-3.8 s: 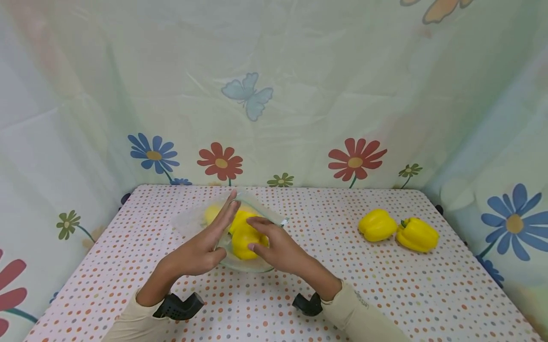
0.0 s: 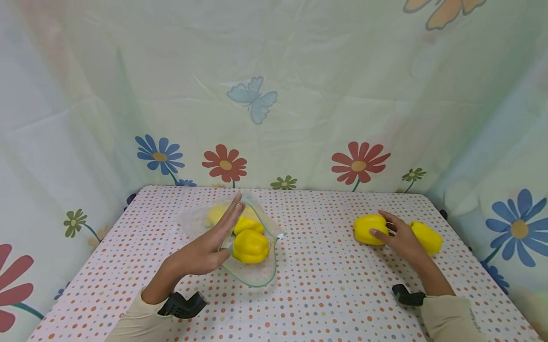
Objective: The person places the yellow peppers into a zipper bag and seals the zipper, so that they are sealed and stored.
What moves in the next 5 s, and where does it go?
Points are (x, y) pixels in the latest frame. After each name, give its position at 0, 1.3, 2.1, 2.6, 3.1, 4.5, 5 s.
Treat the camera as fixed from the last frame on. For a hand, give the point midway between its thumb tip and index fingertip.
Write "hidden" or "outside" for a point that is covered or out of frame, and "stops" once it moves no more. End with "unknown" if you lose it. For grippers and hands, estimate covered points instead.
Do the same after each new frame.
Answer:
yellow bell pepper: (371, 229) (354, 227) (329, 229) (322, 230) (313, 229) (280, 254) (262, 261)
right hand: (387, 219) (371, 217) (345, 222) (339, 222) (329, 222) (297, 246) (280, 253)

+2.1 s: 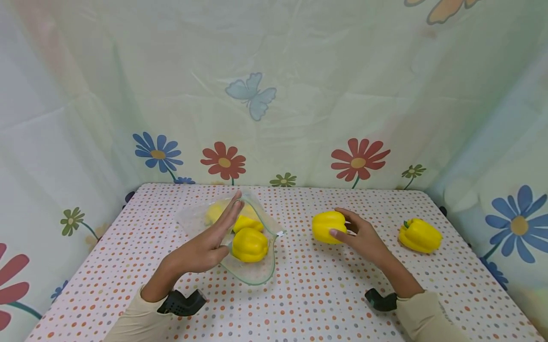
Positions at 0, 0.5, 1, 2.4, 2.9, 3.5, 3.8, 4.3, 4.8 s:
yellow bell pepper: (329, 227) (322, 227) (312, 227) (280, 252) (262, 258) (255, 249) (253, 248) (247, 245) (247, 239)
right hand: (345, 219) (338, 220) (328, 220) (297, 243) (279, 251) (272, 244) (268, 243) (262, 239) (262, 235)

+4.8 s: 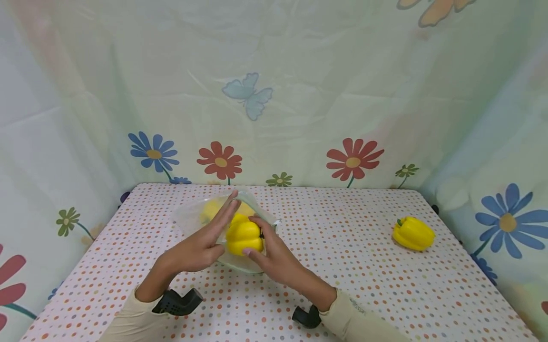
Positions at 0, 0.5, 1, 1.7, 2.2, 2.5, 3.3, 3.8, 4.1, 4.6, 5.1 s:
yellow bell pepper: (244, 237) (240, 236) (237, 230) (240, 243) (244, 252) stops
right hand: (259, 234) (255, 231) (249, 226) (251, 236) (268, 231) (281, 233) (334, 225) (371, 221) (389, 218) (437, 211) (437, 219)

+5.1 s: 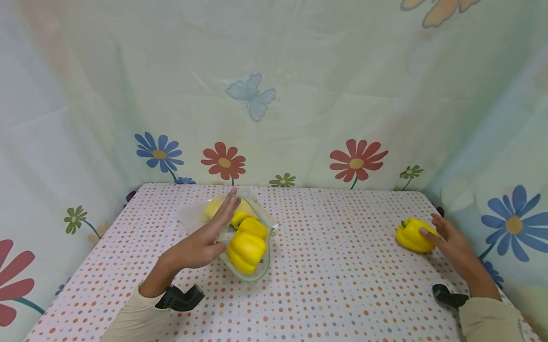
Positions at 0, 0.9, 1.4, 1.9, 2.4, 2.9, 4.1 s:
yellow bell pepper: (416, 236) (414, 235) (405, 227) (386, 223) (359, 222) (342, 228) (308, 235)
right hand: (441, 221) (430, 227) (423, 220) (402, 216) (376, 215) (356, 221) (322, 230)

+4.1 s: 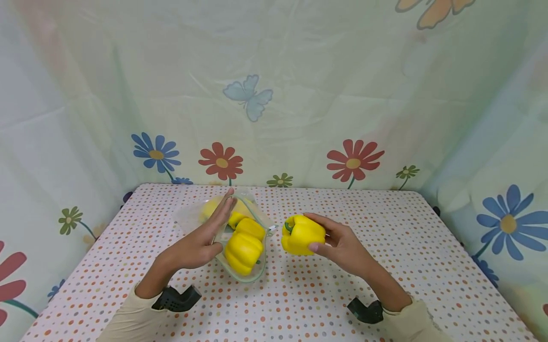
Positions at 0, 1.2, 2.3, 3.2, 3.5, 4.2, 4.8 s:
yellow bell pepper: (303, 235) (249, 249) (245, 236) (239, 221) (239, 219) (230, 222) (220, 233)
right hand: (319, 230) (263, 243) (256, 232) (250, 219) (254, 214) (262, 215) (284, 215)

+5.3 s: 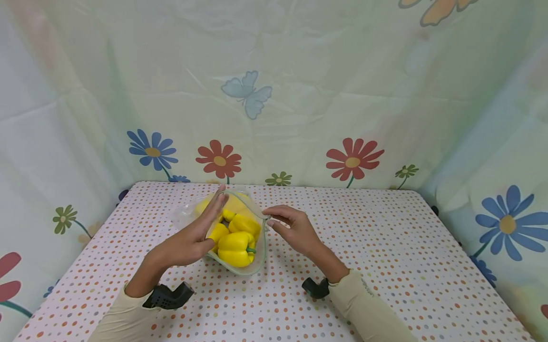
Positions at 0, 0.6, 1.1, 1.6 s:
clear zipper bag: (227, 230) (227, 231) (228, 231) (244, 232)
right hand: (279, 218) (275, 222) (281, 222) (299, 209)

